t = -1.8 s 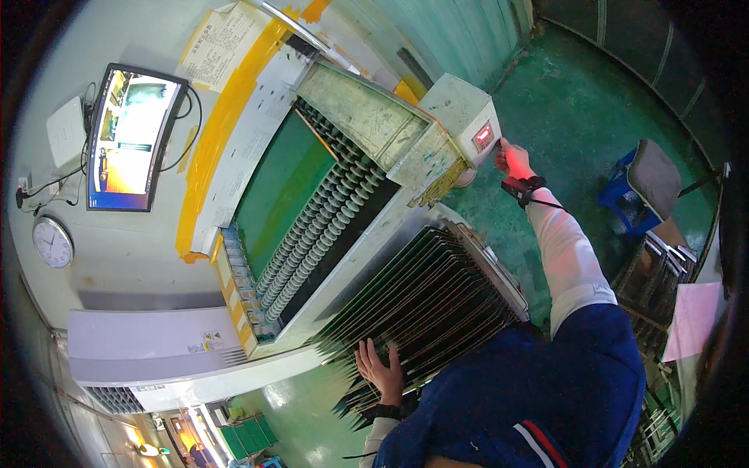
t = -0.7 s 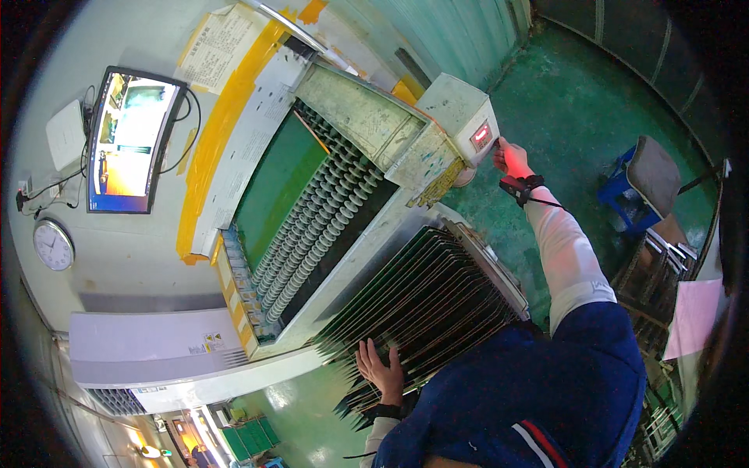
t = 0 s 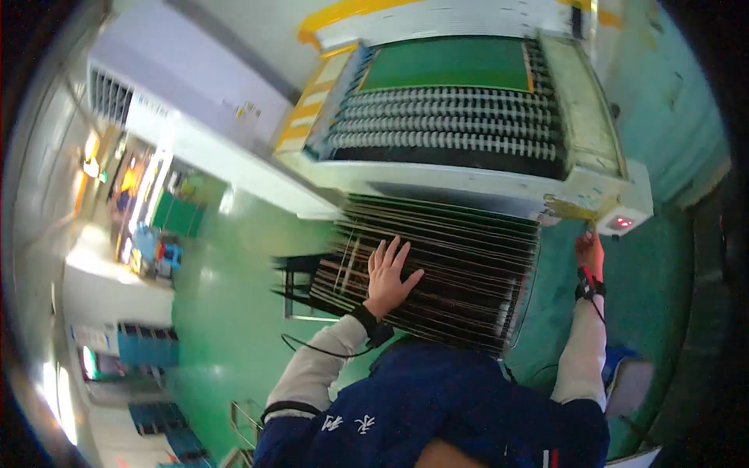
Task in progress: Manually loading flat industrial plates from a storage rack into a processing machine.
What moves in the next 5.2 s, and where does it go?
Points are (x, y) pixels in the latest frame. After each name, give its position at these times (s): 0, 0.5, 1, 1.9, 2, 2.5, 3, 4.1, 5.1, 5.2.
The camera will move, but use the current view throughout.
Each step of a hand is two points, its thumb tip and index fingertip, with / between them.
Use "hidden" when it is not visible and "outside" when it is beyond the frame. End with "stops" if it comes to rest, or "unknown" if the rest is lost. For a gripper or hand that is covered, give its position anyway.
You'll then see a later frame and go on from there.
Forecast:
green circuit board panel: hidden (450, 190) (450, 190) (465, 172) (451, 171) (458, 170) (451, 168) (444, 162) (445, 161) (454, 157)
left hand: (419, 272)/(407, 243) (426, 272)/(413, 242) (359, 273)/(343, 250) (366, 270)/(351, 246) stops
right hand: (595, 228)/(590, 235) (571, 194)/(566, 203) (455, 192)/(470, 189) (472, 186)/(484, 177) (461, 185)/(474, 178) (468, 182)/(481, 176) (465, 181)/(481, 176) (468, 177)/(476, 172) (470, 174)/(471, 172) (479, 171)/(480, 168)

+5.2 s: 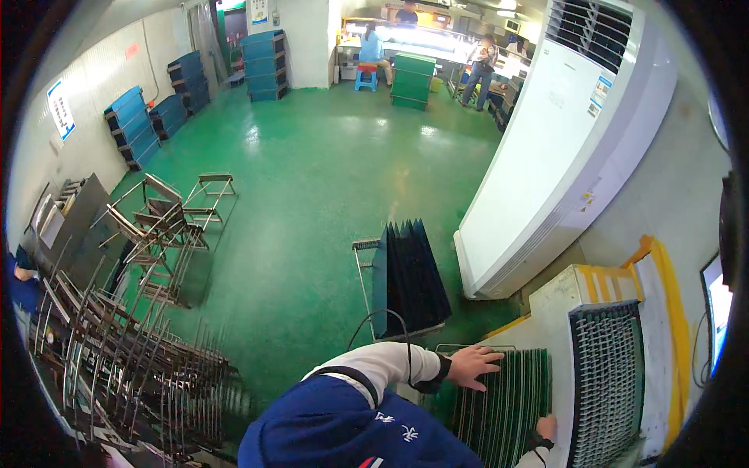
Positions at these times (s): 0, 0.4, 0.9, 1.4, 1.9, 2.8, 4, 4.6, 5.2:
green circuit board panel: (548, 395) (552, 397) (594, 387) (635, 378) (608, 370) (620, 379) (625, 364) stops
right hand: (539, 420)/(542, 419) (548, 426)/(555, 425) (614, 431)/(622, 423) (624, 442)/(625, 437) (583, 421)/(585, 418) (592, 409)/(585, 407) (531, 406)/(532, 415) (527, 409)/(536, 412) (530, 412)/(536, 417)

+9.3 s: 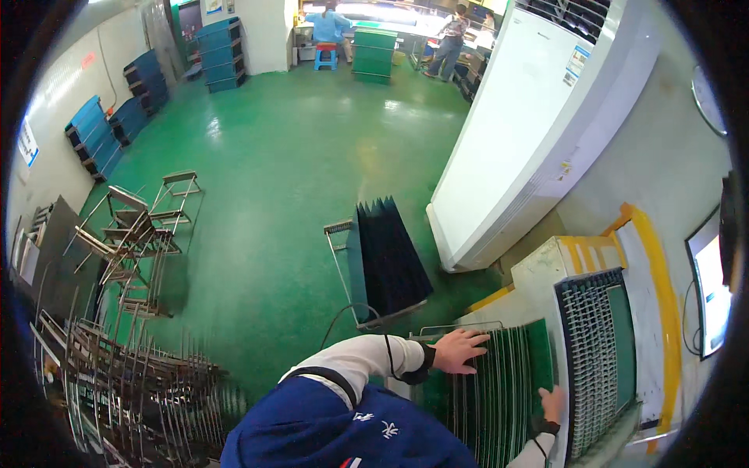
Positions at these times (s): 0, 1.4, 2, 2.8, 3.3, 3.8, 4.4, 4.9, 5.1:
green circuit board panel: (540, 372) (611, 363) (631, 364) (635, 365) (647, 353) stops
right hand: (542, 392)/(547, 393) (577, 409)/(574, 405) (572, 398)/(565, 396) (571, 400)/(566, 396) (547, 390)/(539, 395) (530, 393)/(524, 405) (520, 395)/(523, 404) stops

